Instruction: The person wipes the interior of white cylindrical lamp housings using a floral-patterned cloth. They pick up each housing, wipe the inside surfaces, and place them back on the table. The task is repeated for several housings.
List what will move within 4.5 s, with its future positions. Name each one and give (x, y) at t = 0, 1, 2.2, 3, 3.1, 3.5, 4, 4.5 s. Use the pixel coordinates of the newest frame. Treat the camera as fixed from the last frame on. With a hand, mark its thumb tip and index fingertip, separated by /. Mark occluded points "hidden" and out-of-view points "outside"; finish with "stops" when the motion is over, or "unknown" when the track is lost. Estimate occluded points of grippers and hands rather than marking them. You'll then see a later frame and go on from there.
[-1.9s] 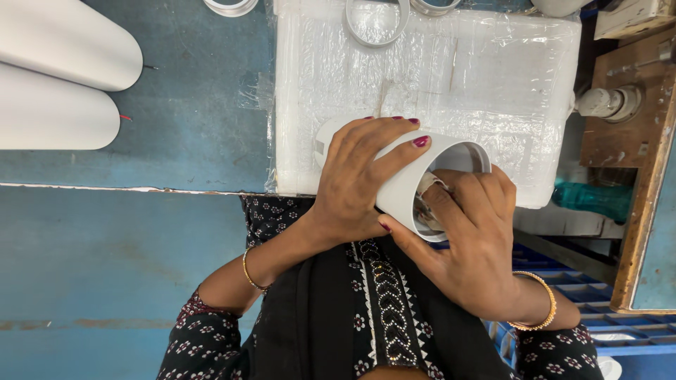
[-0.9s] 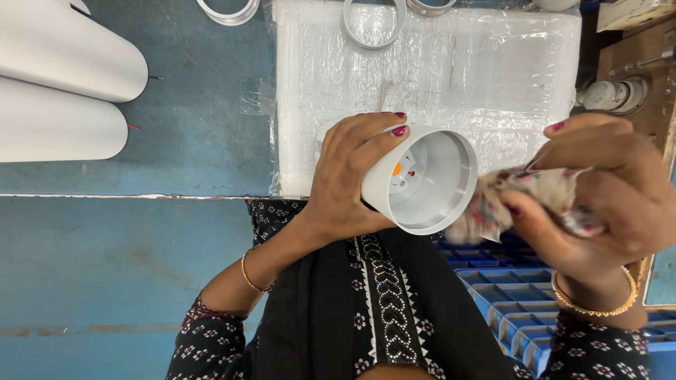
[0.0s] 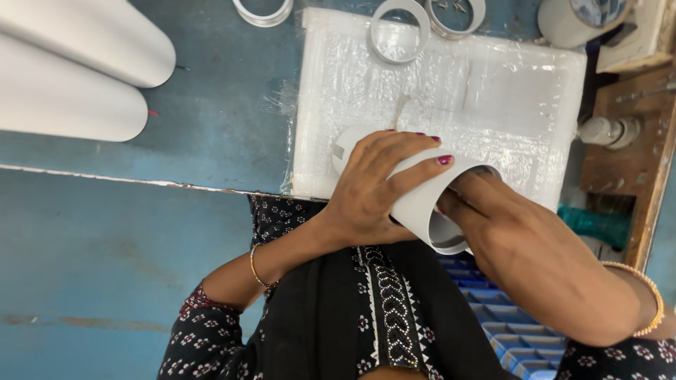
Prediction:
floral-patterned cloth: hidden (449, 172) (404, 145) (415, 189) (390, 182) (396, 185) (408, 136) (439, 131)
white cylindrical lamp housing: (420, 188) outside outside stops
left hand: (442, 232)/(446, 160) outside (374, 114)/(386, 124) (378, 184)/(373, 171) (385, 177)/(375, 161) (391, 166)/(401, 146) (396, 138)/(391, 125) (165, 104)/(35, 89)
right hand: (475, 240)/(439, 200) (460, 139)/(454, 124) (440, 123)/(415, 122) (408, 192)/(406, 183) (408, 185)/(410, 177) (430, 197)/(437, 193) (397, 140)/(380, 116) (466, 90)/(453, 86)

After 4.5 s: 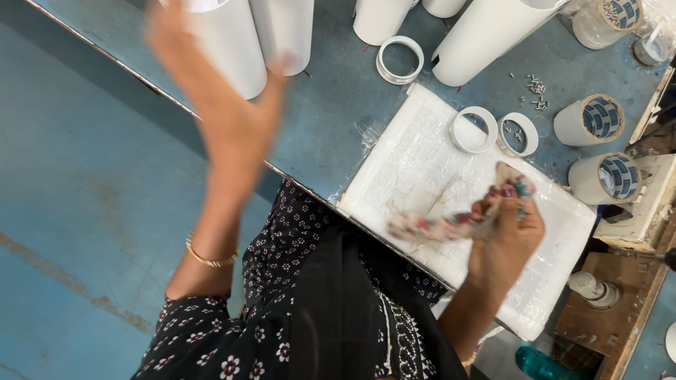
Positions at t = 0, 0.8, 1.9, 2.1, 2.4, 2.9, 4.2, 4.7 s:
floral-patterned cloth: (475, 214) (555, 321) (485, 253) (480, 251) (476, 263) (470, 276) (475, 251) (442, 242)
white cylindrical lamp housing: (224, 40) (424, 206) (467, 236) (466, 235) (458, 241) (451, 252) (466, 224) (454, 218)
left hand: (297, 89)/(230, 32) (411, 226)/(406, 155) (445, 267)/(462, 201) (449, 268)/(461, 201) (448, 269)/(454, 208) (407, 267)/(472, 225) (446, 246)/(451, 186) (425, 242)/(453, 185)
right hand: (510, 192)/(500, 185) (573, 290)/(564, 274) (477, 272)/(469, 262) (479, 274)/(467, 254) (473, 289)/(461, 269) (462, 306)/(456, 281) (463, 274)/(452, 253) (442, 271)/(443, 247)

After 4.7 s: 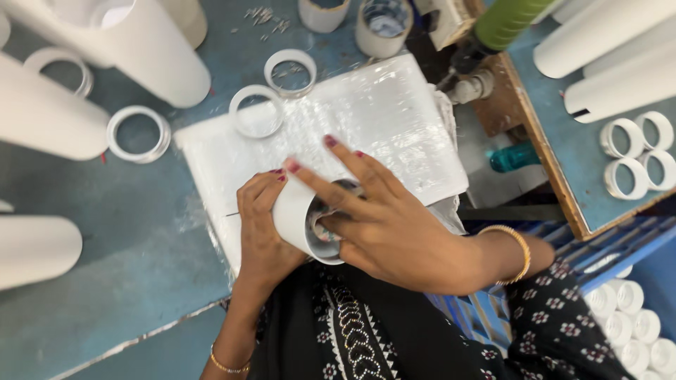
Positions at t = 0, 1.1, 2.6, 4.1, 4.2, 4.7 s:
floral-patterned cloth: (325, 225) (351, 205) (405, 173) (367, 213) (366, 214) (334, 224)
white cylindrical lamp housing: (301, 214) (313, 211) (315, 231) (318, 206) stops
left hand: (327, 222)/(284, 178) (341, 223)/(294, 187) (339, 241)/(281, 219) (340, 236)/(308, 170) (340, 235)/(311, 169) (323, 249)/(322, 165)
right hand: (347, 244)/(330, 226) (356, 236)/(345, 224) (426, 162)/(409, 167) (358, 221)/(342, 206) (358, 225)/(346, 212) (363, 227)/(347, 220)

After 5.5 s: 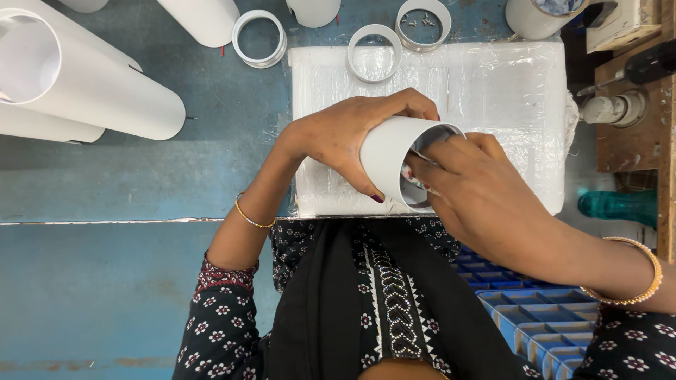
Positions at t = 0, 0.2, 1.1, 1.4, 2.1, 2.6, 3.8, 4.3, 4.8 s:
floral-patterned cloth: (412, 174) (414, 175) (476, 164) (441, 181) (421, 182) (395, 187) (457, 138) (457, 137) (453, 140)
white cylindrical lamp housing: (396, 156) (398, 155) (419, 143) (409, 166) (397, 177) (388, 185) (199, 75) (182, 51) (181, 93)
white cylindrical lamp housing: (84, 76) (84, 76) (84, 76) (84, 76) (84, 76) (84, 76) (84, 76) (84, 76) (118, 98)
left hand: (376, 204)/(432, 126) (377, 202)/(433, 123) (419, 172)/(412, 108) (403, 188)/(403, 124) (429, 219)/(414, 137) (392, 224)/(416, 135) (281, 89)/(183, 44) (225, 14)/(137, 1) (154, 79)/(43, 97)
right hand: (438, 200)/(409, 170) (437, 197)/(411, 168) (466, 166)/(447, 158) (456, 194)/(435, 180) (447, 195)/(416, 185) (446, 197)/(426, 190) (489, 106)/(473, 105) (489, 105)/(473, 99) (483, 106)/(468, 102)

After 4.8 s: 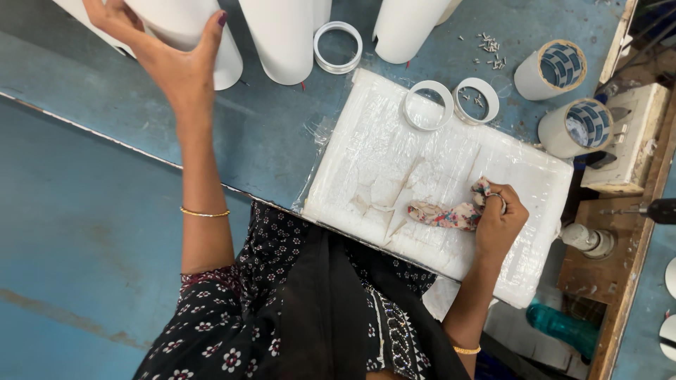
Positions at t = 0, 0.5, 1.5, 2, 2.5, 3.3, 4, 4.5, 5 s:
floral-patterned cloth: (456, 212) (443, 218) (526, 269) (446, 240) (444, 248) (474, 276) (463, 271) (483, 282) (464, 276)
white cylindrical lamp housing: (190, 32) (173, 84) (433, 227) (429, 232) (432, 235) (432, 258) (437, 256) (426, 270) (437, 259)
left hand: (220, 32)/outside (211, 125)/(131, 71) (409, 264)/(442, 183) (396, 267)/(453, 196) (403, 271)/(465, 191) (395, 282)/(476, 231) (402, 285)/(483, 230) (389, 287)/(475, 245) (401, 287)/(486, 236)
right hand: (494, 195)/(483, 186) (485, 201)/(473, 193) (514, 266)/(515, 248) (447, 256)/(429, 228) (405, 303)/(428, 249) (471, 319)/(451, 288) (468, 297)/(443, 264) (467, 314)/(432, 281) (462, 295)/(442, 261)

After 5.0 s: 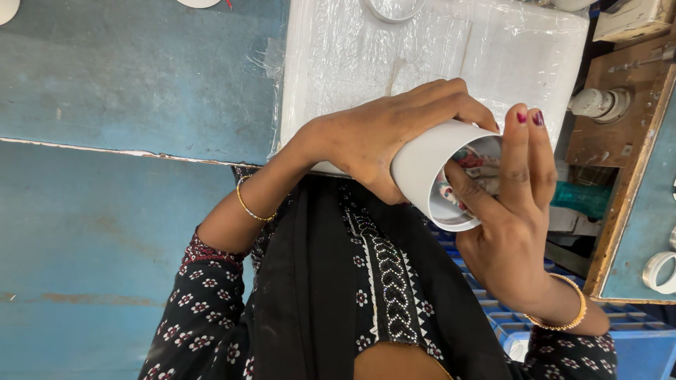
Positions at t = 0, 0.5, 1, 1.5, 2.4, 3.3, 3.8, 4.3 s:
floral-patterned cloth: (470, 177) (469, 156) (472, 133) (455, 155) (434, 150) (501, 157) (437, 172) (582, 143)
white cylindrical lamp housing: (438, 171) (440, 154) (438, 128) (422, 151) (416, 148) (424, 142) (426, 145) (426, 155)
left hand: (407, 205)/(490, 131) (398, 186)/(491, 99) (450, 166)/(433, 86) (387, 188)/(466, 94) (386, 185)/(450, 100) (386, 186)/(471, 101) (397, 185)/(480, 107) (383, 187)/(467, 114)
right hand: (471, 196)/(445, 168) (494, 178)/(441, 158) (490, 153)/(453, 127) (473, 169)/(430, 159) (448, 170)/(418, 151) (489, 151)/(501, 136) (468, 176)/(435, 151) (597, 117)/(618, 87)

